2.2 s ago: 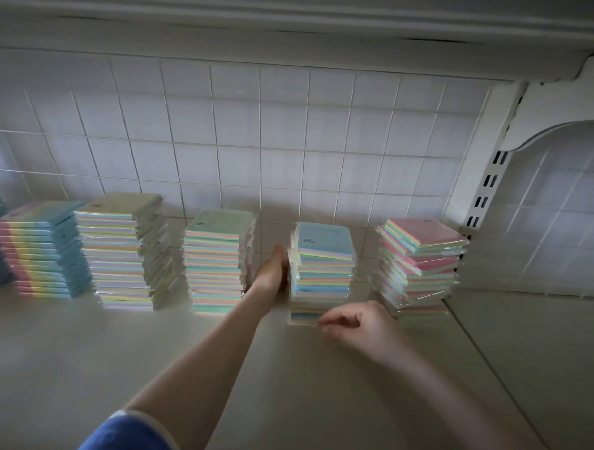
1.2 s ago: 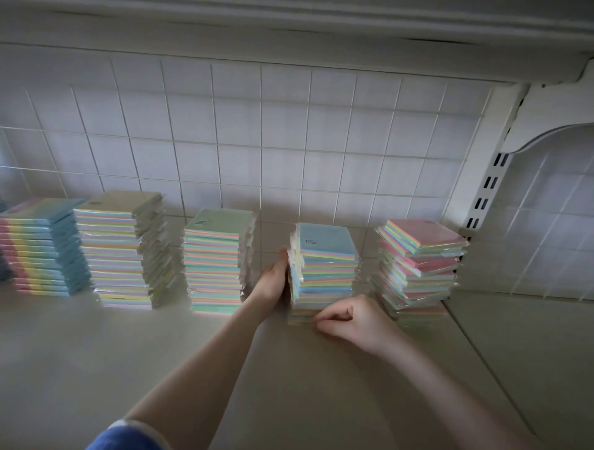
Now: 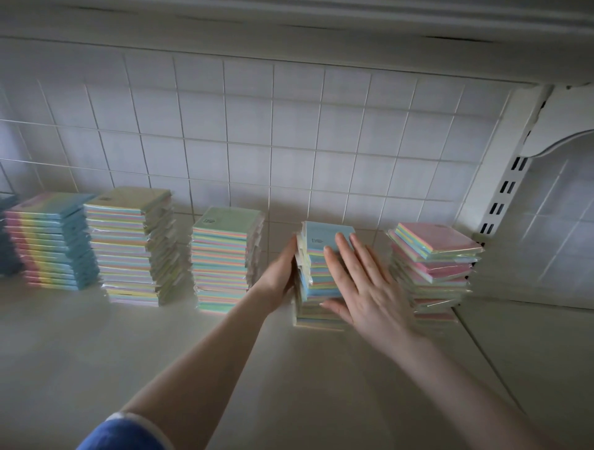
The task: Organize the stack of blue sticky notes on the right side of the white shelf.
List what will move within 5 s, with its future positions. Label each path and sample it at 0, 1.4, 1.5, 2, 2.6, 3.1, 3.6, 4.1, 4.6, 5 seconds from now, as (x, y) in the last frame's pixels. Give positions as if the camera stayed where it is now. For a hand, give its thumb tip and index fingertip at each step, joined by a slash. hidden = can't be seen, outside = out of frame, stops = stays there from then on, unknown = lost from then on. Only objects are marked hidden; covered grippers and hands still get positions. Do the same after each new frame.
left hand: (299, 232)/(321, 247) (292, 251)/(318, 263) (293, 253)/(318, 264) (284, 248)/(316, 252) (301, 252)/(298, 233) (292, 239)/(291, 226) (287, 236)/(291, 225) (293, 254)/(303, 258) (292, 262)/(310, 257) (317, 293)/(305, 252)
right hand: (321, 292)/(332, 241) (375, 260)/(355, 280) (366, 254)/(334, 275) (365, 260)/(339, 279) (368, 236)/(331, 250) (374, 225)/(345, 234) (376, 220)/(347, 239) (379, 264)/(352, 277) (363, 249)/(351, 264) (355, 223)/(337, 229)

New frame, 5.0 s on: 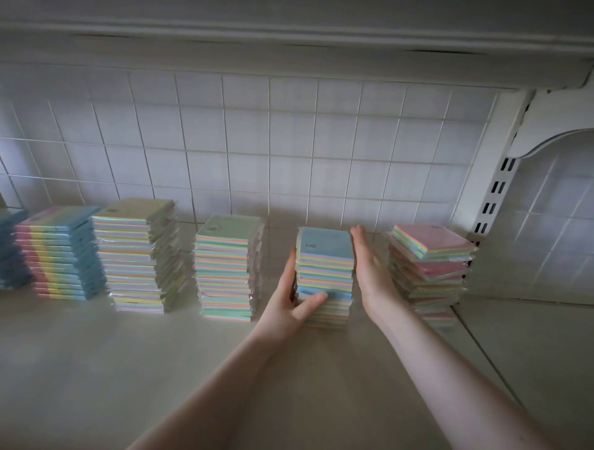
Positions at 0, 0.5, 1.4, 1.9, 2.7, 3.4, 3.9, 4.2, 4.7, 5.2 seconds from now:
left hand: (318, 296)/(305, 256) (326, 297)/(309, 258) (323, 324)/(312, 273) (314, 324)/(301, 273) (315, 324)/(293, 255) (313, 328)/(297, 256) (323, 314)/(308, 258) (317, 292)/(304, 249) (317, 277)/(302, 235) (320, 273)/(293, 227)
right hand: (352, 227)/(336, 233) (339, 232)/(344, 215) (338, 278)/(358, 222) (358, 311)/(349, 302) (354, 313)/(348, 286) (356, 308)/(358, 309) (351, 299)/(340, 287) (352, 295)/(346, 282) (350, 293)/(340, 254) (348, 290)/(344, 240)

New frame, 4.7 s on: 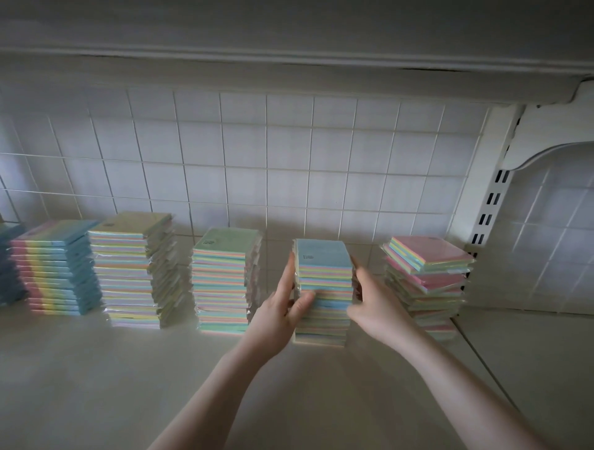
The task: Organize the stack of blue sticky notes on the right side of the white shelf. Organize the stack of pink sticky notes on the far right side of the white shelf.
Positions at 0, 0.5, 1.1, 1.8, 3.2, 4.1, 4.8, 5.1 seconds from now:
left hand: (315, 290)/(299, 248) (318, 286)/(290, 239) (327, 286)/(306, 247) (313, 302)/(285, 239) (424, 374)/(371, 313) (431, 354)/(413, 299) (378, 273)/(399, 284) (379, 276)/(405, 290)
right hand: (349, 306)/(338, 267) (346, 303)/(342, 252) (355, 299)/(342, 276) (357, 312)/(348, 269) (502, 352)/(484, 321) (452, 354)/(427, 318) (446, 275)/(414, 294) (435, 286)/(420, 301)

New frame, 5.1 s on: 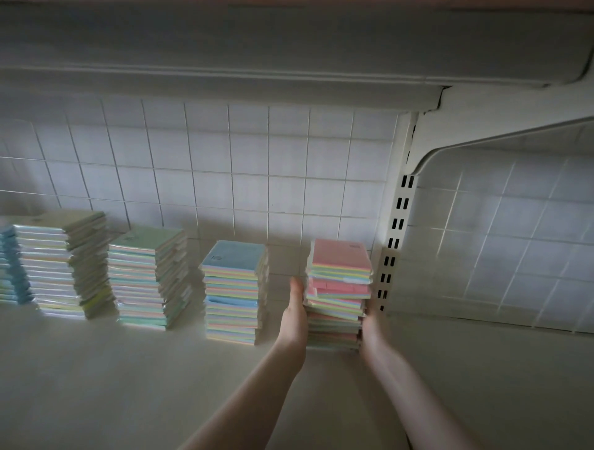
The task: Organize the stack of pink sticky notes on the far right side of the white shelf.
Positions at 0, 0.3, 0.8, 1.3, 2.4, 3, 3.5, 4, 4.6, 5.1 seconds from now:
left hand: (295, 277)/(324, 292) (294, 277)/(323, 286) (297, 251)/(320, 250) (298, 242)/(312, 235) (337, 274)/(320, 232) (353, 286)/(330, 243) (351, 287)/(332, 249) (291, 267)/(324, 279) (284, 270)/(322, 277) (287, 281)/(317, 288)
right hand: (362, 290)/(345, 304) (364, 284)/(349, 304) (376, 251)/(344, 269) (382, 249)/(350, 255) (379, 234)/(339, 253) (371, 237)/(338, 252) (362, 238)/(341, 246) (380, 262)/(351, 283) (377, 270)/(359, 298) (368, 280)/(359, 290)

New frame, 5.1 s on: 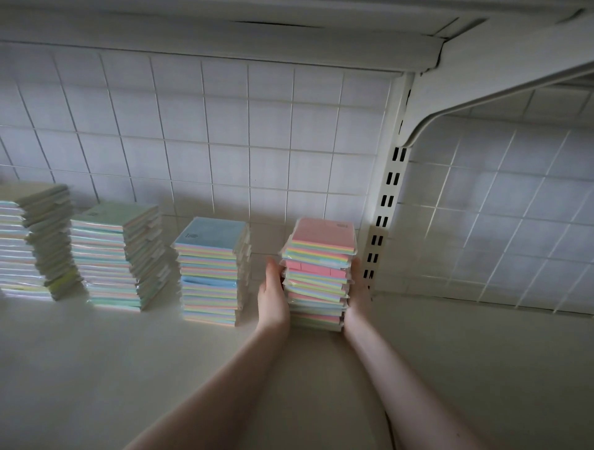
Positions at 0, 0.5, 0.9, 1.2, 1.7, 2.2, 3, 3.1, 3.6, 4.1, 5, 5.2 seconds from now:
left hand: (270, 261)/(301, 268) (272, 263)/(302, 273) (267, 249)/(302, 254) (270, 256)/(296, 252) (271, 258)/(299, 257) (272, 251)/(302, 246) (322, 313)/(306, 268) (313, 319)/(305, 273) (317, 314)/(307, 271) (317, 313)/(306, 270) (319, 307)/(307, 268) (313, 286)/(299, 257)
right hand: (355, 260)/(345, 270) (349, 269)/(343, 279) (364, 252)/(333, 274) (362, 255)/(343, 273) (362, 249)/(340, 263) (367, 252)/(337, 263) (342, 273)/(326, 265) (330, 299)/(324, 273) (322, 313)/(324, 282) (327, 336)/(329, 288) (329, 306)/(326, 289) (330, 298)/(325, 281)

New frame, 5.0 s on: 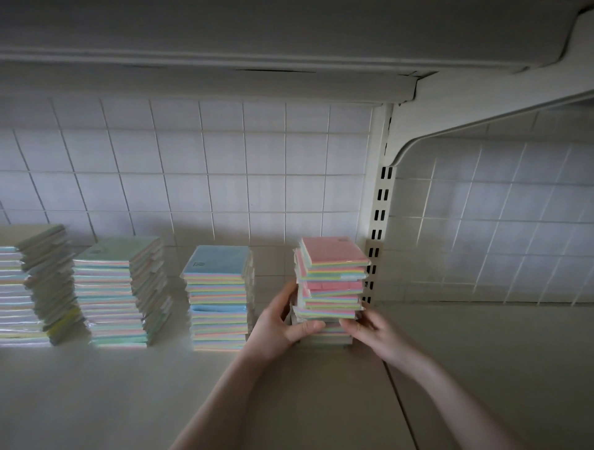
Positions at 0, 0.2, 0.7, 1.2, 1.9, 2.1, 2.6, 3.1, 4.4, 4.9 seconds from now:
left hand: (329, 322)/(310, 285) (322, 301)/(302, 275) (285, 253)/(315, 262) (276, 237)/(289, 232) (285, 234)/(306, 229) (288, 242)/(282, 228) (276, 261)/(293, 260) (285, 273)/(314, 285) (293, 270)/(310, 291) (291, 274)/(313, 288)
right hand: (337, 320)/(332, 303) (340, 311)/(331, 295) (371, 253)/(336, 266) (376, 238)/(339, 248) (361, 227)/(332, 241) (368, 226)/(327, 244) (370, 244)/(345, 275) (348, 291)/(334, 311) (333, 358)/(326, 309) (337, 352)/(329, 305)

